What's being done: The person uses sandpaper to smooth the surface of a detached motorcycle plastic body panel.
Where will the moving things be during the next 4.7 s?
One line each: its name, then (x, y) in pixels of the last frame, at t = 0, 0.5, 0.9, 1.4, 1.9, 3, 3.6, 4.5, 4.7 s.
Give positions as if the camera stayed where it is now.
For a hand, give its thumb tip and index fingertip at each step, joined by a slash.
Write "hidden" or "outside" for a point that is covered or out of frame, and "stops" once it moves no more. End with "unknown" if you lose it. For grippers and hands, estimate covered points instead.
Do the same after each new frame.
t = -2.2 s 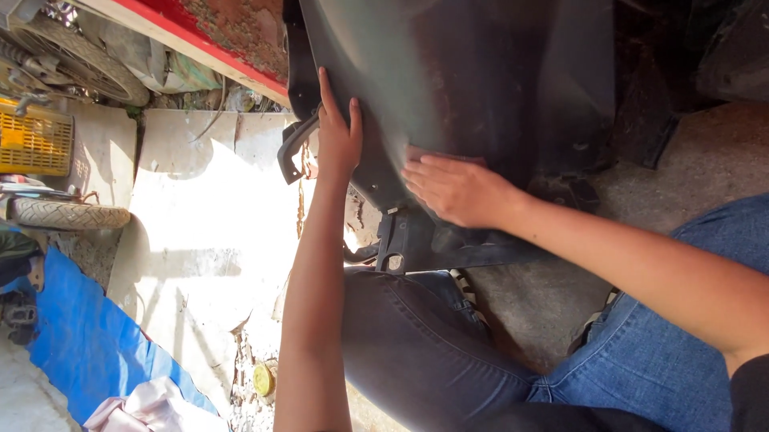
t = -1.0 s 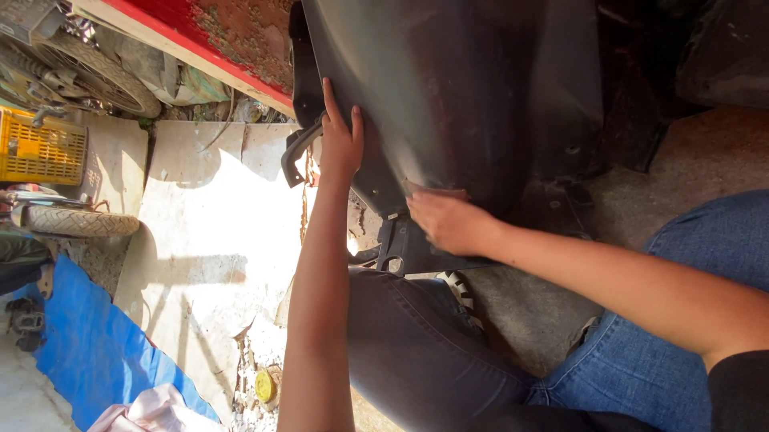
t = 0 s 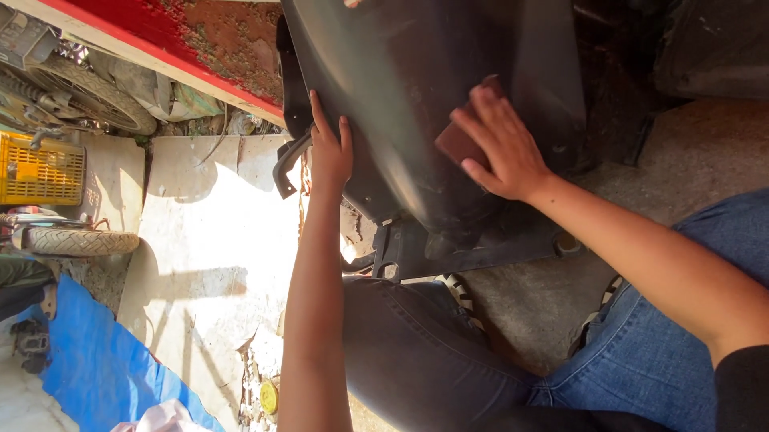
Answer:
reddish-brown sandpaper: (471, 130) (473, 148) (456, 157) (442, 178) (435, 160) (418, 176) (446, 182) (455, 183) (463, 183)
black plastic motorcycle body panel: (439, 108) (438, 109) (443, 107) (453, 91) (470, 83) (466, 96) (475, 104) (481, 115) (484, 116)
left hand: (343, 119)/(310, 93) (343, 117)/(310, 90) (346, 116)/(312, 89) (333, 122)/(316, 125) (359, 147)/(366, 165) (356, 137)/(367, 146) (359, 137)/(366, 156) stops
right hand: (456, 173)/(446, 127) (463, 174)/(475, 119) (437, 209)/(414, 177) (430, 217)/(406, 199) (439, 206)/(417, 181) (426, 217)/(414, 187) (442, 225)/(423, 195) (477, 230)/(424, 204) (484, 213)/(431, 203)

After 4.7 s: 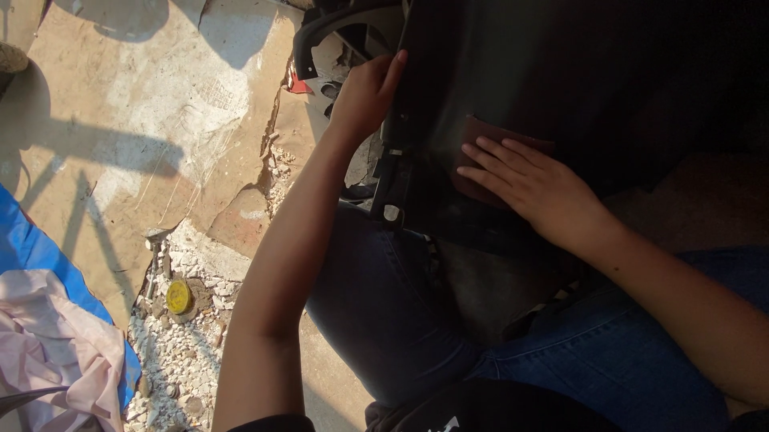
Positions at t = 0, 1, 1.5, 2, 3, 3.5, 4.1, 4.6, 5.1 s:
reddish-brown sandpaper: (502, 154) (602, 213) (613, 189) (651, 79) (575, 175) (561, 154) (544, 174) (539, 169) (545, 159)
black plastic motorcycle body panel: (553, 86) (510, 95) (521, 73) (456, 2) (442, 40) (444, 30) (440, 23) (443, 20) (441, 16)
left hand: (404, 53)/(397, 79) outside outside/(397, 18) outside outside outside outside outside outside
right hand: (508, 191)/(461, 163) (623, 196)/(606, 195) (641, 179)/(620, 172) (669, 69)/(662, 50) (602, 200)/(582, 175) (555, 183)/(555, 140) (521, 201)/(530, 173) (519, 190)/(522, 149) (520, 178)/(528, 137)

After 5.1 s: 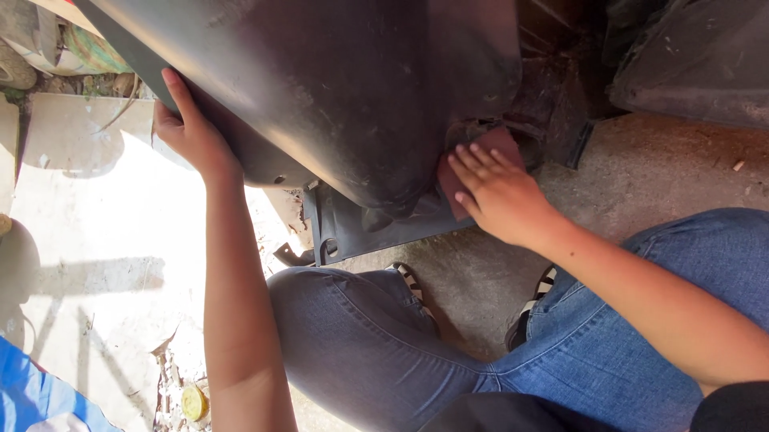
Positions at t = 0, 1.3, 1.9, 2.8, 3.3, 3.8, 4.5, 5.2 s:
reddish-brown sandpaper: (476, 170) (478, 172) (480, 164) (466, 188) (468, 171) (468, 158) (470, 176) (472, 169)
left hand: (165, 76)/(195, 90) (167, 80)/(197, 97) (170, 82)/(200, 94) (174, 87)/(204, 106) (171, 89)/(201, 103) (170, 90)/(199, 96) stops
right hand: (458, 194)/(455, 154) (447, 198)/(459, 159) (450, 198)/(458, 151) (466, 233)/(456, 177) (466, 217)/(459, 169) (456, 198)/(456, 169) (457, 220)/(447, 185) (473, 209)/(450, 184)

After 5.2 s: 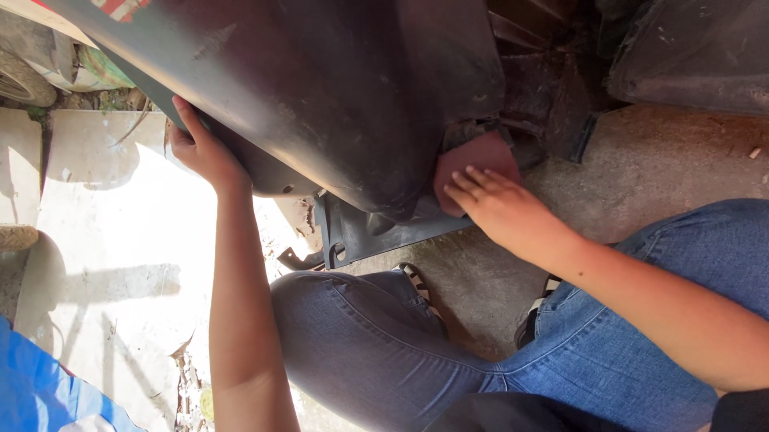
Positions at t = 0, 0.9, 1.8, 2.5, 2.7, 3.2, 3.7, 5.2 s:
reddish-brown sandpaper: (475, 168) (480, 146) (484, 213) (483, 210) (479, 201) (476, 178) (470, 184) (492, 153)
left hand: (174, 103)/(201, 103) (185, 101)/(209, 112) (186, 103)/(213, 118) stops
right hand: (477, 208)/(453, 183) (499, 165)/(469, 139) (503, 235)/(472, 203) (498, 238)/(476, 198) (465, 242)/(465, 189) (467, 209)/(468, 167) (454, 213)/(459, 172) (479, 175)/(490, 139)

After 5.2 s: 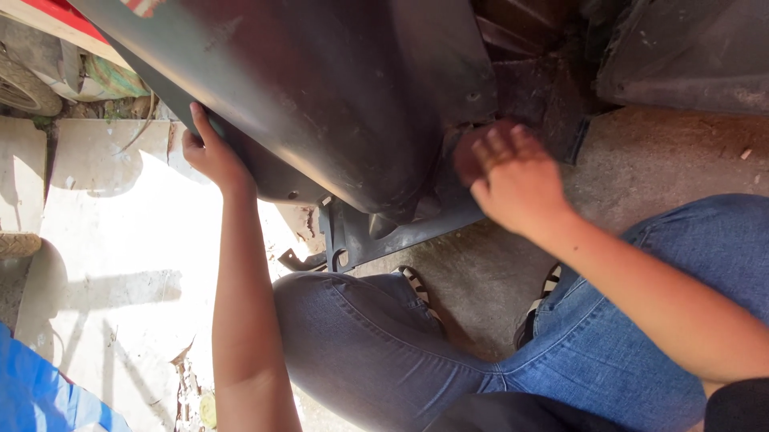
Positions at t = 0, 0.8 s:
reddish-brown sandpaper: (488, 154) (444, 184)
right hand: (476, 175)/(486, 141) (437, 208)/(436, 166)

